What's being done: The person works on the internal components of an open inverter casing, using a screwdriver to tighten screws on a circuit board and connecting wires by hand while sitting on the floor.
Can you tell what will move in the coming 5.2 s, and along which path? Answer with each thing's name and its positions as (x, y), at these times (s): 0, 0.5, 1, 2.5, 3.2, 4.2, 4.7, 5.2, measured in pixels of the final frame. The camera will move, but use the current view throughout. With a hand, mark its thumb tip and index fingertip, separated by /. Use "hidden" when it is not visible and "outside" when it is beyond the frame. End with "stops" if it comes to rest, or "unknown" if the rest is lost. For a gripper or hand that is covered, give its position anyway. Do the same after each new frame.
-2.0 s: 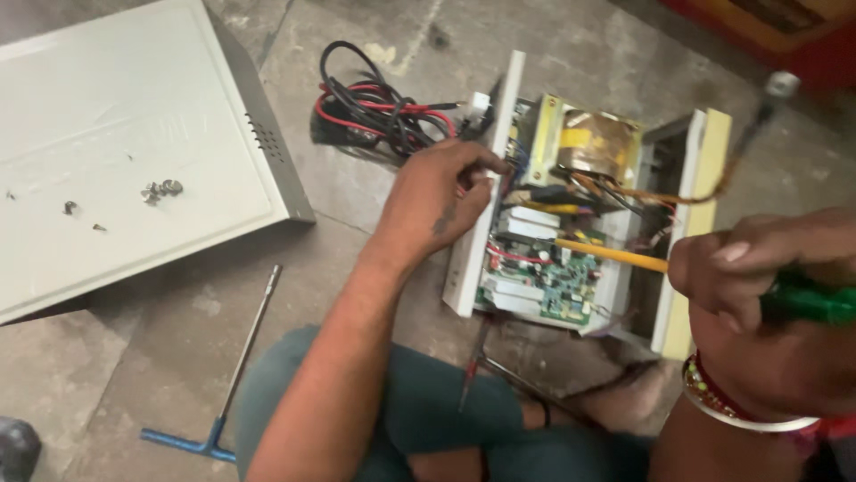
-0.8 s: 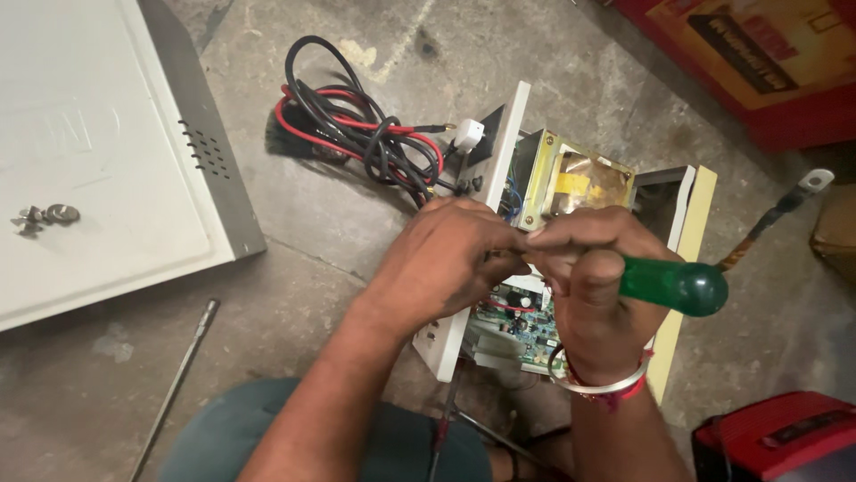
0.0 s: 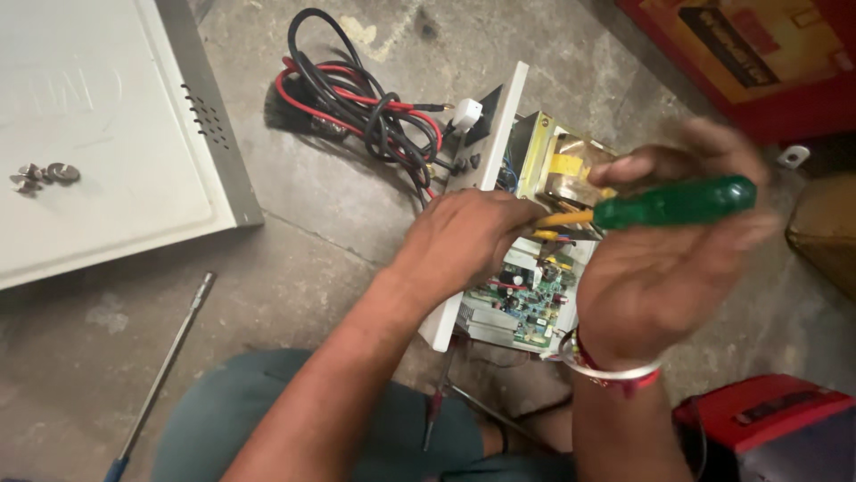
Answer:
left hand: (515, 223)/(540, 209) (520, 224)/(541, 210) (520, 218)/(543, 206) (552, 242)/(549, 219) (555, 230)/(564, 210) (552, 235)/(567, 211) (560, 238)/(566, 217) (558, 237)/(564, 218)
right hand: (743, 231)/(662, 163) (782, 174)/(691, 183) (761, 148)/(683, 207) (626, 200)/(678, 205) (645, 220)/(685, 194) (662, 240)/(642, 197) (662, 243)/(649, 195) (657, 231)/(660, 179)

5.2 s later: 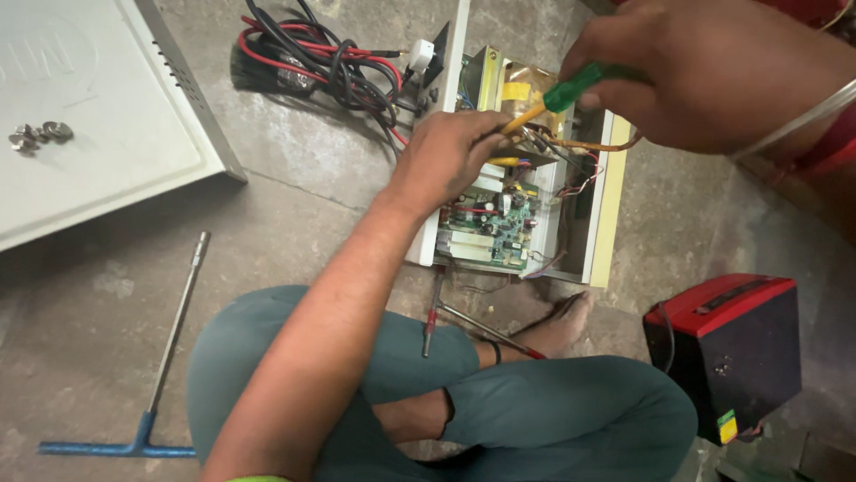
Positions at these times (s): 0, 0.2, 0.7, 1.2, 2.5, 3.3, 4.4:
right hand: (581, 98)/(580, 57) (589, 69)/(619, 64) (584, 87)/(605, 78) (591, 82)/(598, 77) (649, 15)/(620, 25) (699, 15)/(636, 33) (756, 48)/(679, 72)

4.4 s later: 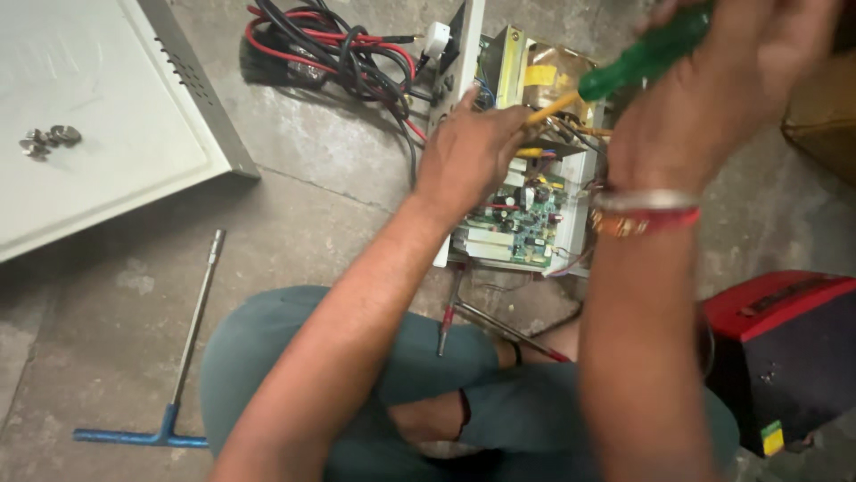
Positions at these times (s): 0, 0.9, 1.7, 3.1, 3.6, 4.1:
screwdriver with green handle and yellow shaft: (587, 88) (587, 88) (581, 92) (597, 75) (584, 72) (575, 70)
right hand: (806, 13)/(713, 45) (757, 7)/(686, 36) outside/(670, 28) outside outside/(658, 17) outside/(666, 28)

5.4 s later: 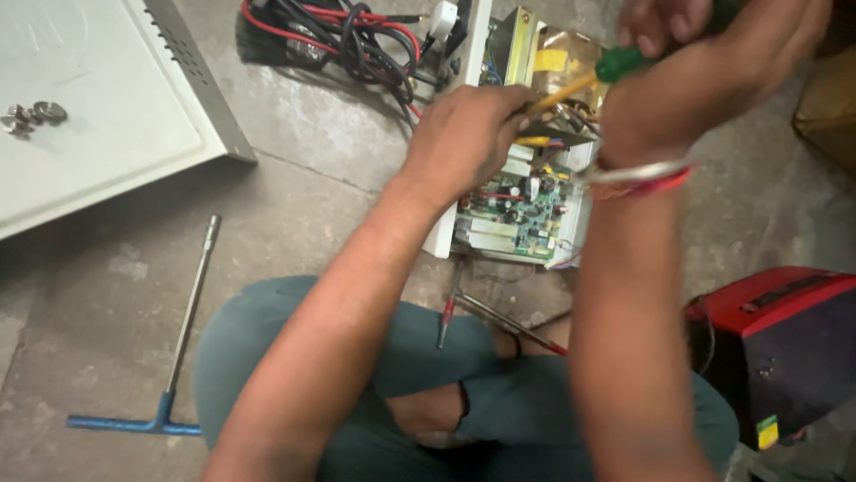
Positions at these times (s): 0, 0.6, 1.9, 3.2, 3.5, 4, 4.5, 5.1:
screwdriver with green handle and yellow shaft: (603, 71) (584, 77) (600, 85) (571, 62) (573, 70) (564, 84) (573, 69) (567, 64)
left hand: (519, 120)/(534, 101) (522, 117)/(527, 101) (511, 113)/(524, 99) (506, 115)/(513, 100) (512, 120)/(513, 107) stops
right hand: outside/(701, 21) outside/(698, 18) outside/(655, 49) outside/(632, 35) outside/(636, 41) outside/(648, 45) outside/(652, 37) (763, 45)/(664, 79)

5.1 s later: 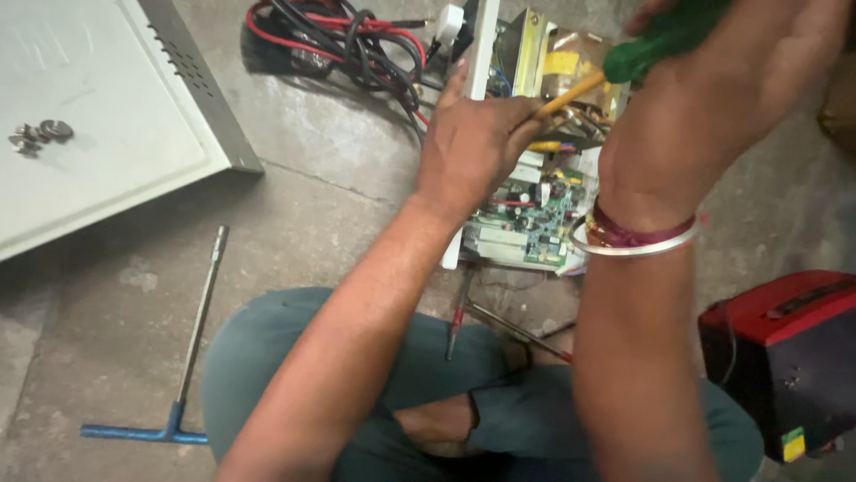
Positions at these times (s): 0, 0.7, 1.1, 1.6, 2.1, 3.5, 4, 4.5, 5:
screwdriver with green handle and yellow shaft: (611, 70) (625, 78) (622, 86) (612, 91) (615, 89) (605, 79) (624, 76) (626, 71) (621, 78)
left hand: (548, 117)/(546, 112) (544, 132)/(546, 117) (546, 139)/(538, 122) (544, 129)/(551, 108) (548, 131)/(545, 123) (548, 115)/(555, 102) (557, 117)/(557, 107) stops

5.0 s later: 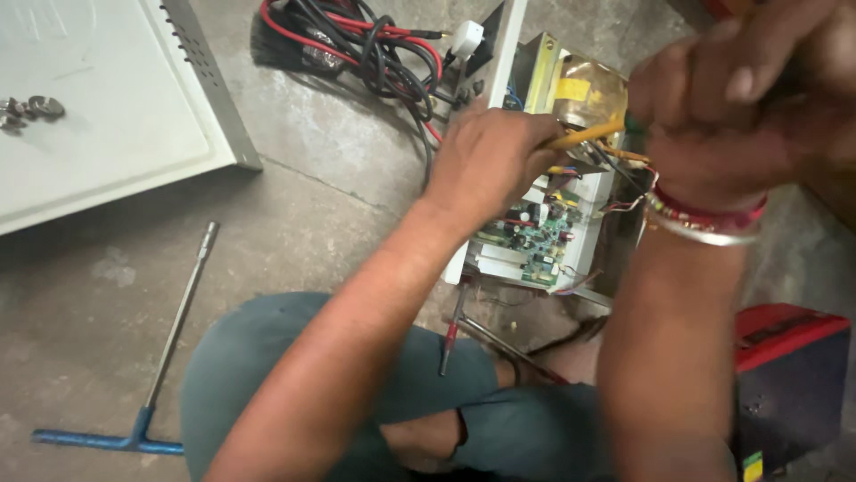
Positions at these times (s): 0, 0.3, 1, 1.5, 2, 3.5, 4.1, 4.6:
screwdriver with green handle and yellow shaft: (630, 123) (644, 111) (632, 102) (616, 100) (613, 111) (606, 109) (364, 125) (353, 105)
left hand: (561, 150)/(561, 139) (564, 148)/(561, 138) (566, 144)/(559, 136) (559, 141)/(556, 130) (568, 152)/(569, 127) (568, 151)/(564, 131) outside/(420, 6) (388, 34)/(390, 28)
right hand: (847, 43)/(733, 55) (834, 100)/(745, 116) (838, 10)/(762, 43) outside/(714, 39) (657, 116)/(653, 76) (669, 104)/(691, 56) (673, 288)/(685, 255) (597, 349)/(603, 324)

